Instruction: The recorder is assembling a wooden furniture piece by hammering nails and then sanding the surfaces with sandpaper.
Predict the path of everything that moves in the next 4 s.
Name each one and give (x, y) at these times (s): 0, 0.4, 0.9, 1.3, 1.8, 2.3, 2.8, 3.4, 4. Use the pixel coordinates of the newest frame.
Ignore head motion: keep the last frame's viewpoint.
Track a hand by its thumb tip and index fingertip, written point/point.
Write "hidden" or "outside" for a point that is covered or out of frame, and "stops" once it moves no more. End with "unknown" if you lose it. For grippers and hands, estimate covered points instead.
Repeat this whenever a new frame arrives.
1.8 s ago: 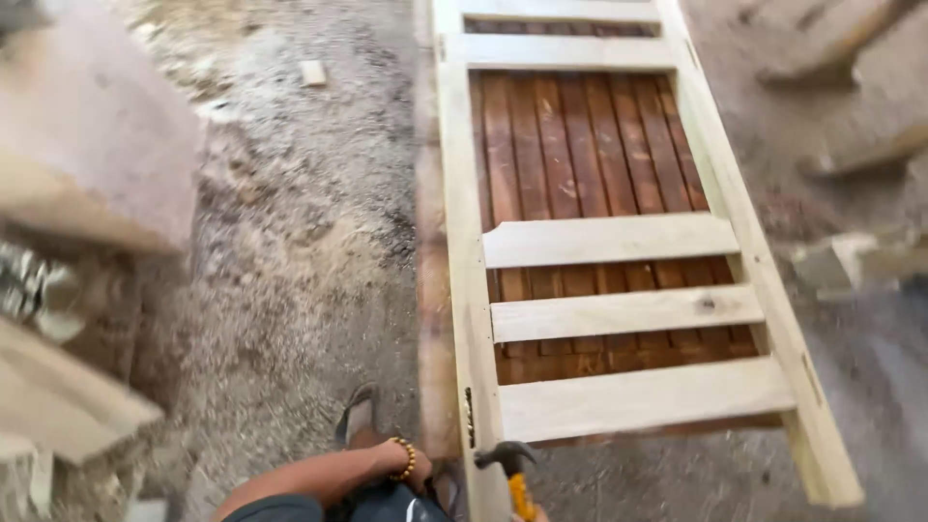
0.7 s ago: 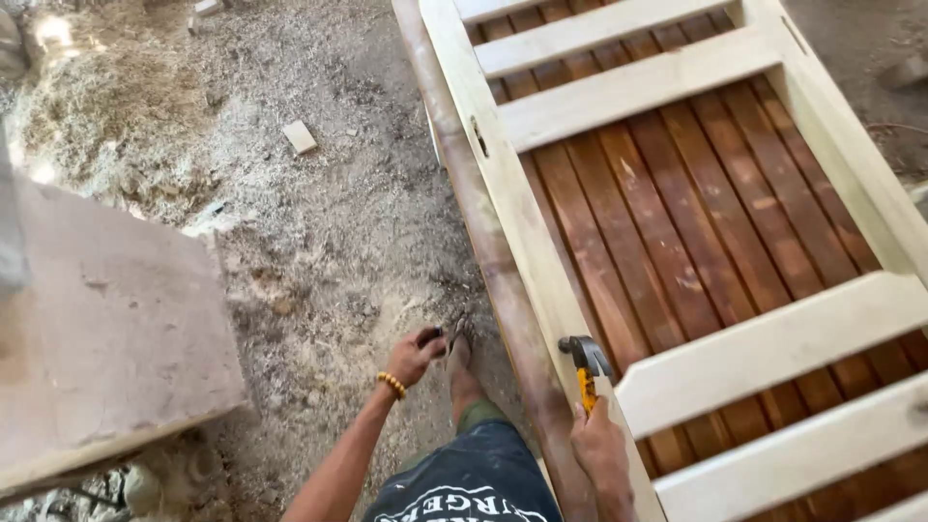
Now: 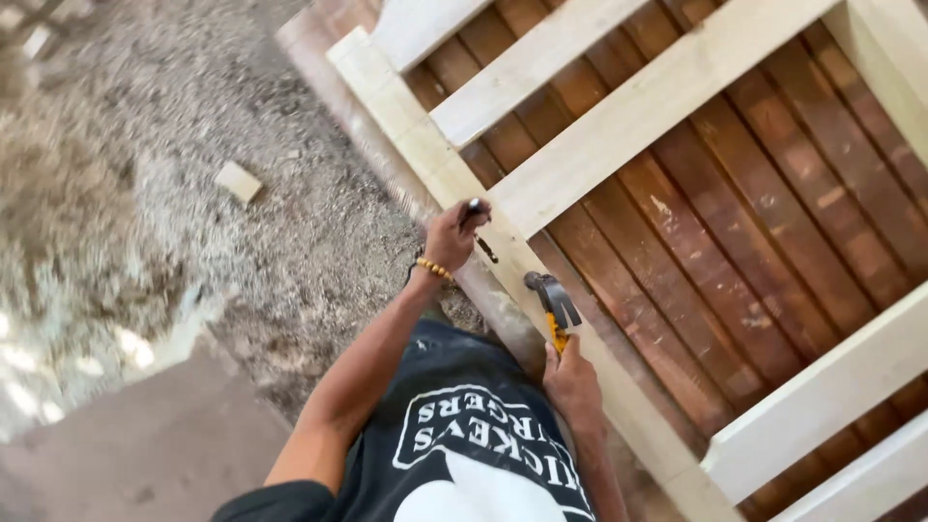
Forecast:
claw hammer with yellow handle: (555, 319) (533, 311) (527, 307) (522, 265) (537, 312) (533, 335) (545, 330) (527, 330) (520, 307)
small metal nail punch: (473, 207) (493, 180) (492, 188) (491, 197) (503, 199) (522, 229) (524, 241) (438, 129) (445, 131)
left hand: (482, 213)/(484, 204) (490, 185)/(498, 179) (484, 196)/(495, 186) (475, 206)/(493, 195) (500, 203)/(507, 198) (508, 232)/(525, 224) (502, 243)/(526, 236) (435, 135)/(443, 129) (439, 141)/(448, 129)
right hand: (549, 345)/(565, 340) (511, 322)/(530, 330) (505, 317)/(520, 332) (492, 271)/(515, 274) (514, 326)/(528, 341) (508, 347)/(515, 366) (511, 336)/(522, 347) (503, 342)/(515, 359) (496, 326)/(500, 345)

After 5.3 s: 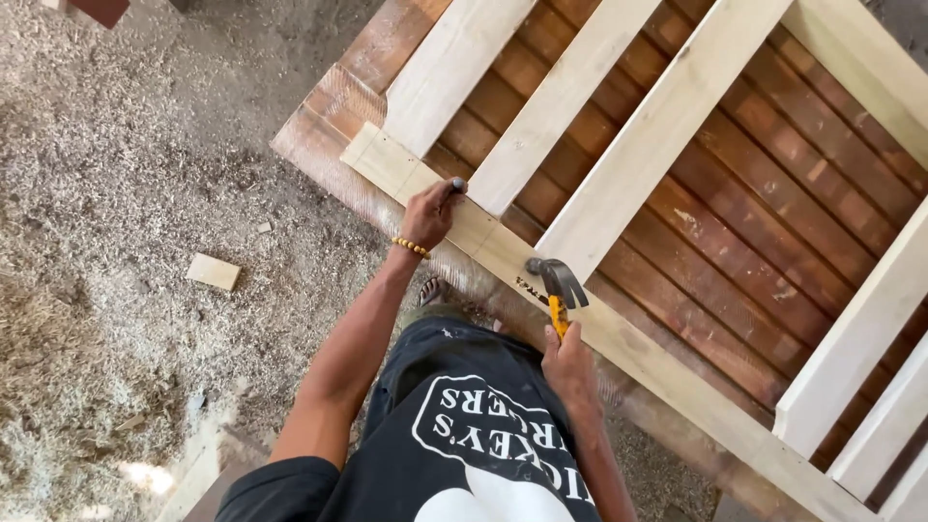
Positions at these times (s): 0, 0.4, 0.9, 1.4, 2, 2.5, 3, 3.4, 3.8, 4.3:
claw hammer with yellow handle: (558, 302) (546, 272) (515, 211) (520, 225) (493, 210) (456, 177) (463, 216) (419, 178) (405, 179) (478, 232)
small metal nail punch: (457, 186) (458, 187) (456, 191) (391, 142) (398, 143) (397, 140) (367, 117) (370, 119) (364, 118) (406, 91)
left hand: (454, 189)/(461, 180) (454, 195)/(461, 184) (447, 205)/(458, 182) (390, 154)/(391, 142) (396, 151)/(397, 136) (395, 155)/(401, 135) (366, 125)/(370, 112) (365, 128)/(373, 114) (367, 130)/(373, 116) (419, 90)/(417, 101)
right hand: (548, 326)/(563, 331) (542, 304)/(557, 310) (516, 244)/(537, 239) (518, 255)/(535, 253) (485, 237)/(502, 245) (447, 201)/(469, 201) (458, 237)/(476, 245) (420, 204)/(441, 206) (404, 209)/(427, 210) (475, 253)/(491, 258)

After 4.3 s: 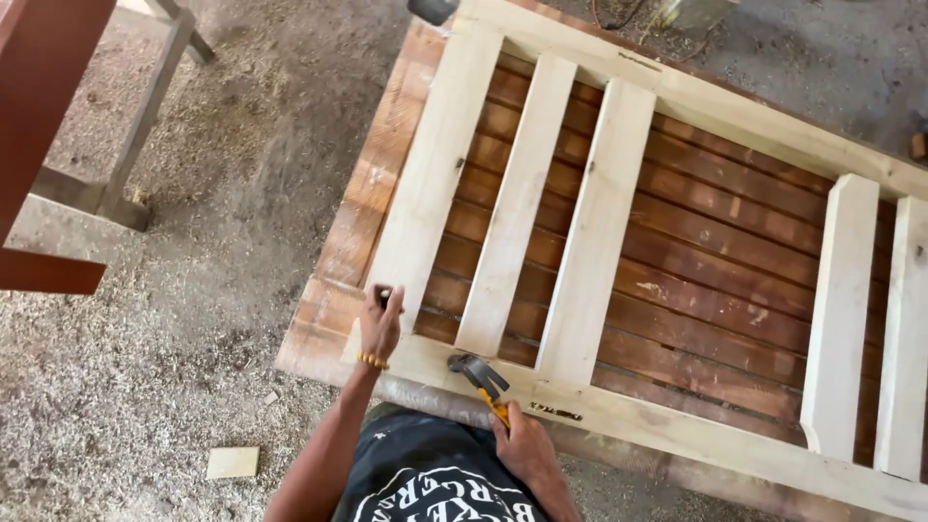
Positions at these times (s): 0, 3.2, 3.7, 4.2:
claw hammer with yellow handle: (487, 391) hidden outside outside
left hand: (396, 292)/(396, 296) outside unknown

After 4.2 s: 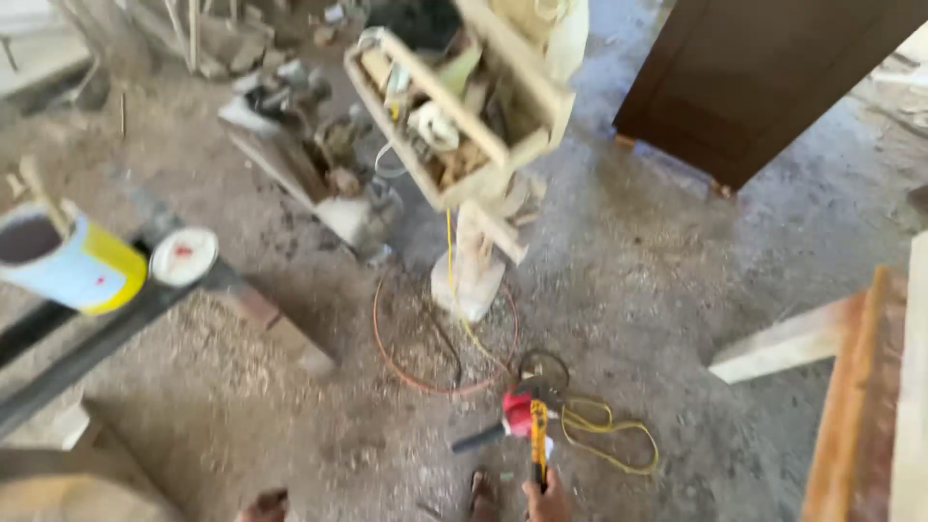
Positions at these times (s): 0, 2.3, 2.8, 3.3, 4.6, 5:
claw hammer with yellow handle: (538, 428) (491, 220) (491, 220) (491, 220) hidden hidden
right hand: (530, 464)/(544, 455) (471, 423)/(473, 435) (401, 377)/(406, 378) outside outside outside

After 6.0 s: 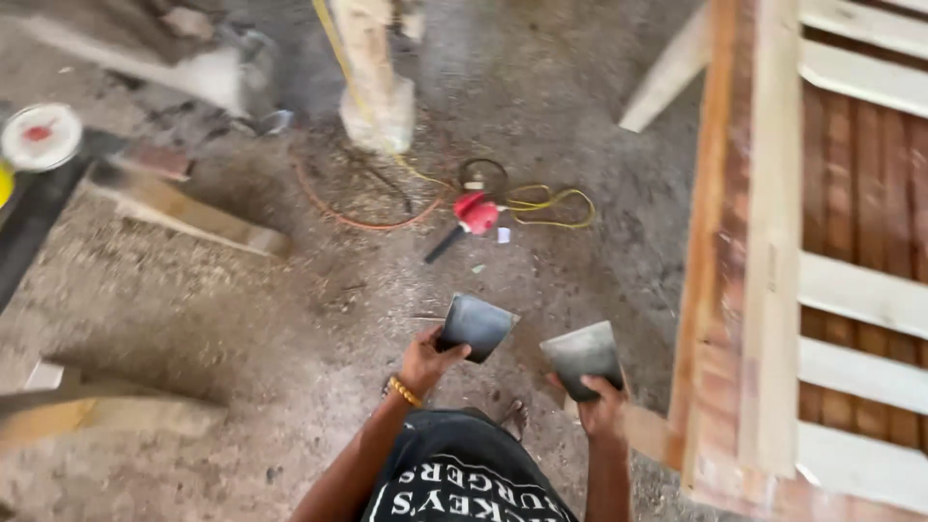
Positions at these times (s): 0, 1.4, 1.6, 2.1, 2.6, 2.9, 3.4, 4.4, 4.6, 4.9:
wide metal scraper plate: (477, 328) outside outside outside outside outside outside outside outside outside
metal scraper plate: (584, 360) (95, 137) outside outside outside outside outside outside (81, 149) (108, 137)
left hand: (464, 345)/(462, 327) outside outside outside outside outside outside outside outside outside
right hand: (585, 375)/(593, 342) (98, 127)/(95, 129) outside outside outside outside outside outside (55, 110)/(68, 149) (92, 118)/(107, 125)

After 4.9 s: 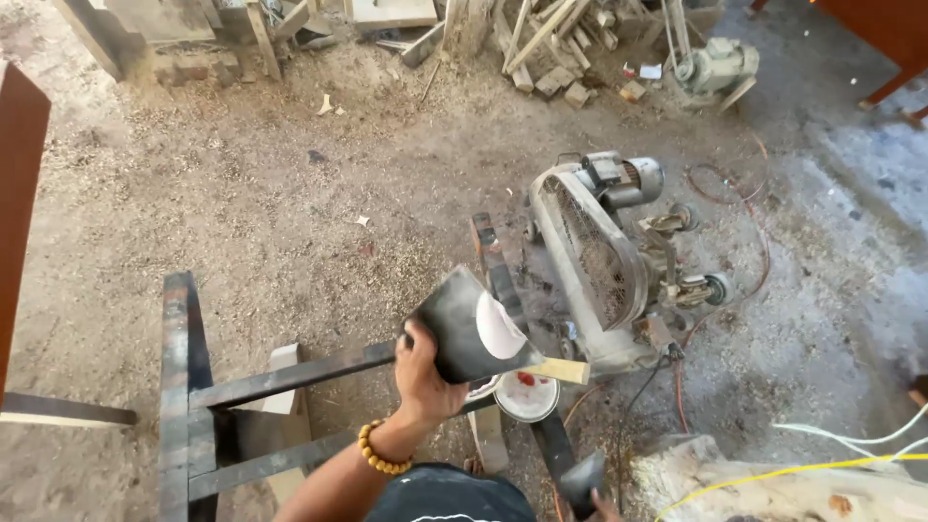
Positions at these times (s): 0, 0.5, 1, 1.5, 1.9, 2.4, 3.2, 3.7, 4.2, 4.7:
wide metal scraper plate: (471, 328) (446, 438) (459, 490) (456, 493) (489, 455) outside outside outside hidden hidden
metal scraper plate: (583, 483) (575, 439) (551, 385) (549, 384) (572, 421) outside outside outside hidden hidden
left hand: (419, 328)/(448, 307) (416, 409)/(448, 398) (422, 469)/(445, 457) (416, 476)/(440, 462) (450, 443)/(474, 434) (521, 492)/(535, 501) outside outside unknown
right hand: (592, 466)/(587, 462) (571, 443)/(576, 412) (539, 414)/(541, 387) (537, 413)/(536, 386) (567, 428)/(559, 405) outside outside outside unknown

